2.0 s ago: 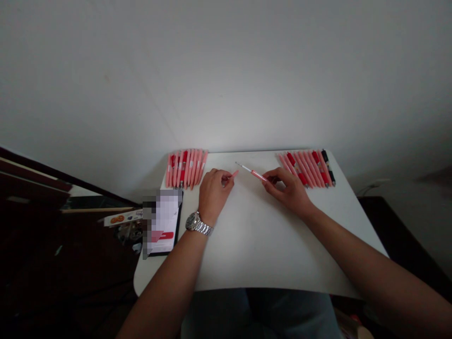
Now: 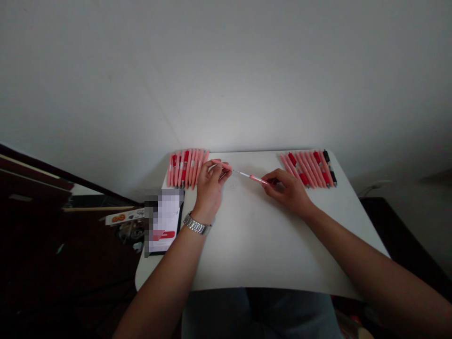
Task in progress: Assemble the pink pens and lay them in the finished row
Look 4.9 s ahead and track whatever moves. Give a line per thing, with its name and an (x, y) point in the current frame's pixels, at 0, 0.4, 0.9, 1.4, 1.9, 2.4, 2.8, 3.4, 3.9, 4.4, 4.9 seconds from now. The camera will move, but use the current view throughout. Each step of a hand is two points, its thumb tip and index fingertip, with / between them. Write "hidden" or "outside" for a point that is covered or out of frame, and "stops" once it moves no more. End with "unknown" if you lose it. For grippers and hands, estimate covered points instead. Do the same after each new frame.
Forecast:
pink pen tip section: (223, 165) (224, 165) (225, 165) (232, 168) (237, 171) stops
left hand: (222, 164)/(220, 165) (223, 164)/(221, 165) (225, 165)/(223, 165) (234, 169)/(230, 169) (239, 173)/(236, 172) (239, 173)/(235, 172) (241, 174)/(237, 174) (242, 174)/(243, 170) stops

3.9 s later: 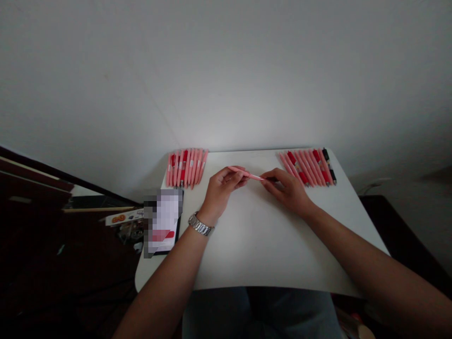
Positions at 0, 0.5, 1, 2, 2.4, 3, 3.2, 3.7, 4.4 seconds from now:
left hand: (242, 174)/(244, 171) (243, 174)/(243, 173) (244, 174)/(245, 171) (240, 172)/(240, 168) stops

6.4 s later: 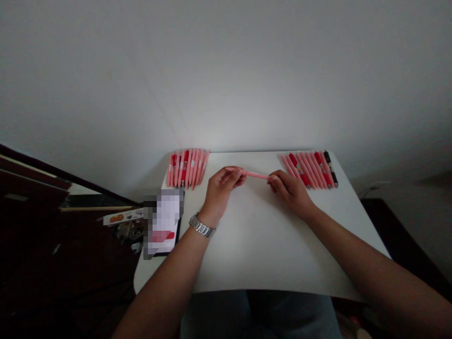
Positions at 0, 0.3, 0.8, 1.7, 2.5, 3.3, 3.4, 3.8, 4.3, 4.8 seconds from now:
pink pen barrel with refill: (259, 175) (260, 176) (259, 176) (258, 176) (260, 175) (269, 178) stops
pink pen tip section: (236, 170) (237, 171) (235, 170) (235, 169) (237, 173) (252, 194) stops
left hand: (241, 171)/(242, 172) (242, 172)/(243, 172) (239, 170)/(239, 172) (238, 170)/(240, 170) (243, 174)/(241, 171) (259, 191)/(258, 189) stops
right hand: (271, 178)/(270, 187) (274, 177)/(274, 191) (265, 184)/(267, 179) (265, 184)/(267, 177) (273, 177)/(271, 176) (274, 174)/(276, 164) (272, 176)/(277, 163) (269, 178)/(277, 164) stops

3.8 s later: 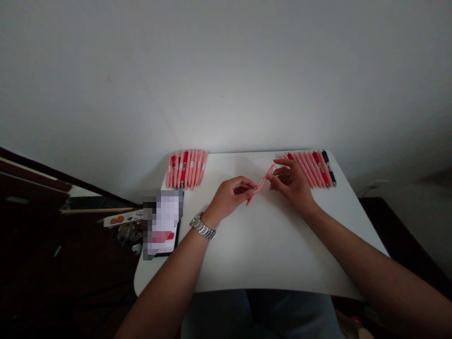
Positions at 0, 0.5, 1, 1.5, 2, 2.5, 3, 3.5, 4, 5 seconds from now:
right hand: (268, 178)/(275, 164) (268, 178)/(273, 167) (268, 177)/(273, 166) (268, 177)/(275, 166) (268, 176)/(275, 166) (269, 176)/(276, 167) (270, 176)/(275, 168) (270, 176)/(275, 168) (270, 176)/(272, 168) (266, 183)/(266, 183)

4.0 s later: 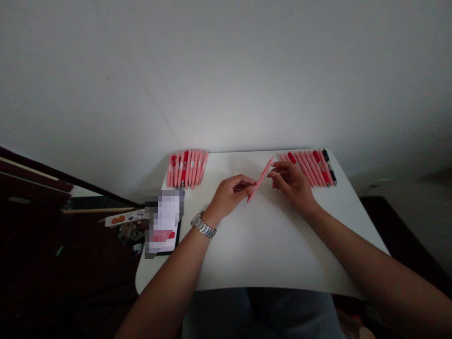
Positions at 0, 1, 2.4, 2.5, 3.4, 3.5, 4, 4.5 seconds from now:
pink pen barrel with refill: (266, 171) (270, 172) (320, 159) (321, 160) hidden hidden hidden hidden
pink pen tip section: (253, 193) (255, 192) (310, 147) (311, 148) hidden hidden hidden hidden
left hand: (257, 189)/(257, 186) (259, 189)/(258, 187) (244, 176)/(245, 180) stops
right hand: (270, 175)/(272, 167) (266, 182)/(266, 182) (318, 158)/(320, 158) (319, 158)/(321, 159) (317, 163)/(319, 162) (317, 163)/(319, 162) (289, 165)/(296, 171) (260, 186)/(265, 189)

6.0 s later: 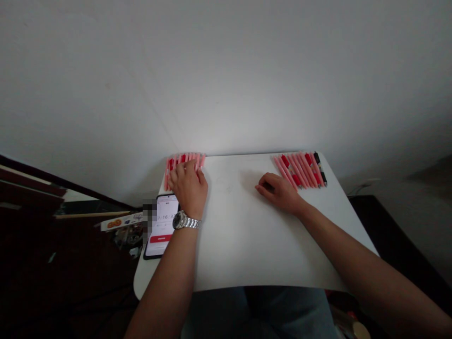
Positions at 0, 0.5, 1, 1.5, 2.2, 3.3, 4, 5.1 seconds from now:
pink pen: (202, 165) (203, 166) (207, 169) (212, 170) (240, 173) (246, 176) (246, 180) (246, 180)
pink pen: (198, 162) (200, 163) (204, 167) (206, 166) (208, 172) stops
left hand: (199, 171)/(197, 163) (201, 175)/(200, 167) (203, 176)/(203, 168) (203, 173)/(205, 167) (233, 178)/(236, 174) (234, 177)/(234, 171) (240, 179)/(240, 177) (240, 178)/(246, 175)
right hand: (258, 187)/(263, 190) (257, 188)/(263, 190) (258, 188)/(262, 190) (257, 188)/(262, 190) (261, 179)/(263, 175) (261, 180)/(260, 178) (256, 188)/(254, 186) (255, 186)/(253, 190)

